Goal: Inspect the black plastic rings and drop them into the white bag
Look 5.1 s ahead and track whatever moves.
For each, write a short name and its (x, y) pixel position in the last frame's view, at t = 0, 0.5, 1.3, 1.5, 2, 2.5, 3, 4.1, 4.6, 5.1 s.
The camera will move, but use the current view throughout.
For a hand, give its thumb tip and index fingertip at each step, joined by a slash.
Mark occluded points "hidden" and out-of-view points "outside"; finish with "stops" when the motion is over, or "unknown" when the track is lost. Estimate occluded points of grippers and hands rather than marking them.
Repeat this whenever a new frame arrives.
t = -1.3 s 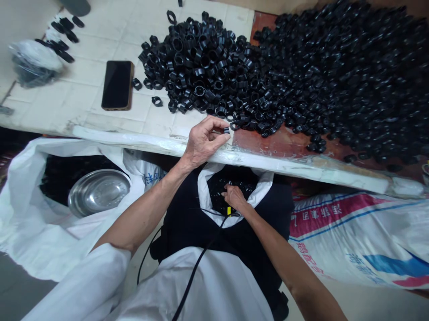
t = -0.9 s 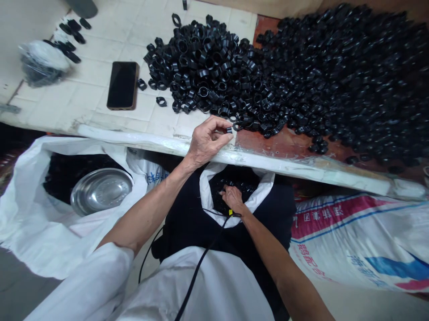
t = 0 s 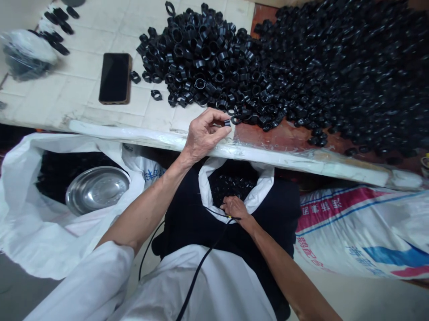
right hand: (224, 206)/(224, 207) (229, 194)/(226, 191) (222, 184)/(223, 182) (215, 185)/(219, 185) (218, 189)/(219, 188) (224, 183)/(224, 181) (227, 188)/(230, 190) (195, 182)/(209, 162) (220, 177)/(218, 170) (229, 179)/(229, 175)

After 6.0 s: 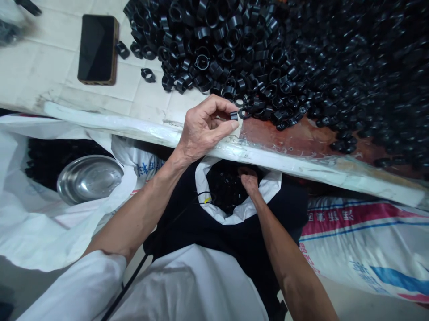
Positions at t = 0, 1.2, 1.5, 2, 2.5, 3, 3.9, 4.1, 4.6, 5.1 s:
black plastic ring: (234, 116) (234, 117) (233, 118) (234, 117) (233, 113) (241, 118) (274, 118) (274, 118) (271, 114) (272, 112)
left hand: (243, 125)/(236, 115) (236, 124)/(235, 116) (237, 125)/(235, 117) (239, 125)/(235, 115) (237, 124)/(235, 111) (245, 124)/(246, 115) (277, 121)/(275, 113) (276, 122)/(274, 114) (271, 121)/(272, 114) (273, 116)/(276, 110)
right hand: (240, 172)/(237, 170) (230, 199)/(229, 194) (227, 205)/(231, 205) (235, 188)/(239, 184) (238, 190)/(237, 191) (289, 134)/(291, 129) (278, 126)/(275, 117) (279, 125)/(278, 110) (277, 117)/(271, 125) (273, 120)/(268, 118)

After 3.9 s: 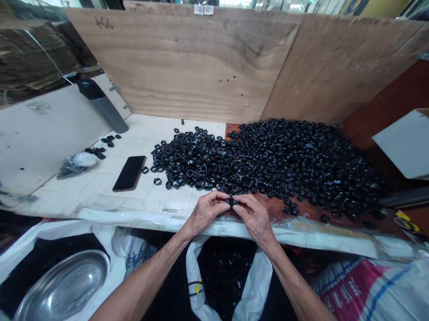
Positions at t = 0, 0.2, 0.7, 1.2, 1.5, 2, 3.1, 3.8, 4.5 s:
left hand: (230, 205)/(230, 199) (230, 206)/(230, 199) (228, 205)/(229, 199) (227, 203)/(229, 198) (228, 204)/(229, 199) (227, 204)/(229, 199) (223, 241)/(237, 237) (233, 202)/(235, 191) (233, 204)/(238, 200)
right hand: (235, 206)/(232, 200) (235, 205)/(233, 196) (233, 200)/(232, 205) (231, 203)/(229, 201) (231, 203)/(231, 197) (231, 202)/(229, 201) (233, 227)/(236, 244) (250, 204)/(248, 200) (249, 204)/(250, 200)

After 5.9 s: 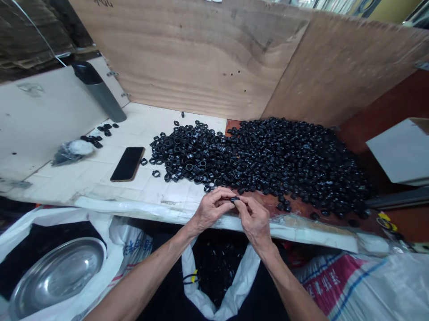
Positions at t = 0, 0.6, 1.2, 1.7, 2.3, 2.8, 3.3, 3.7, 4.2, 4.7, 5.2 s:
black plastic ring: (234, 200) (234, 200) (234, 198) (233, 199) (234, 199) (234, 200) (234, 200) (235, 199) (232, 199) (231, 217) hidden
left hand: (233, 205)/(236, 198) (235, 203)/(237, 198) (233, 202)/(235, 196) (233, 202)/(236, 197) (232, 203)/(235, 196) (234, 203)/(236, 197) (235, 205)/(236, 199) (234, 203)/(235, 197) (232, 202)/(233, 196) (229, 222)/(233, 217) (213, 197)/(215, 193)
right hand: (238, 202)/(235, 201) (237, 201)/(235, 200) (237, 201)/(235, 198) (236, 194)/(239, 210) (238, 196)/(236, 201) (238, 202)/(236, 199) (238, 202)/(236, 199) (237, 202)/(236, 198) (237, 204)/(235, 205) (235, 216)/(234, 219) (238, 193)/(240, 192)

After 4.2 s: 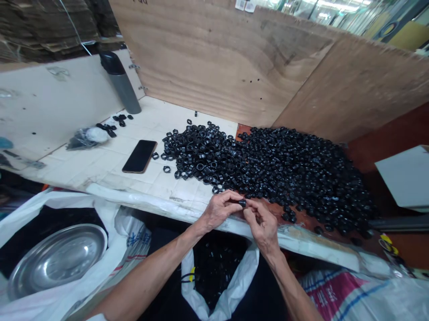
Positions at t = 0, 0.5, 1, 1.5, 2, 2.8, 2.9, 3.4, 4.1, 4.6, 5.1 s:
black plastic ring: (243, 203) (240, 221) hidden hidden hidden hidden hidden hidden hidden hidden hidden
black plastic ring: hidden hidden (223, 194) (227, 199) (236, 205) (235, 205) (235, 206) (235, 223) hidden hidden hidden
black plastic ring: hidden hidden hidden hidden hidden hidden hidden (223, 189) (228, 194) (228, 199) (234, 202)
left hand: (243, 206)/(244, 201) (238, 225)/(243, 221) (222, 199)/(224, 195) (228, 204)/(229, 201) (236, 210)/(237, 200) (234, 210)/(236, 201) (234, 209)/(235, 201) (228, 229)/(237, 220) (229, 200)/(230, 197) (228, 202)/(230, 195) (232, 207)/(235, 196)
right hand: (247, 209)/(244, 209) (245, 221)/(242, 223) (246, 198)/(248, 197) (244, 202)/(243, 198) (240, 208)/(238, 203) (240, 210)/(238, 216) (238, 211)/(238, 216) (237, 222)/(236, 223) (256, 202)/(254, 199) (246, 205)/(246, 198) (237, 207)/(237, 199)

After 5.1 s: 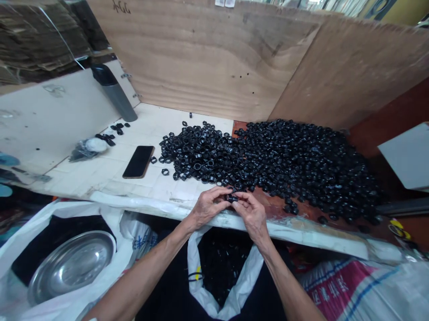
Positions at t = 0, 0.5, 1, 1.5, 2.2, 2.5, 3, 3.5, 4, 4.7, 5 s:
right hand: (235, 202)/(235, 195) (235, 202)/(235, 194) (235, 198)/(235, 198) (232, 198)/(230, 197) (233, 201)/(230, 196) (235, 197)/(231, 196) (233, 200)/(231, 195) (232, 200)/(232, 195) (232, 195)/(232, 207) (233, 200)/(232, 207) (232, 202)/(232, 199)

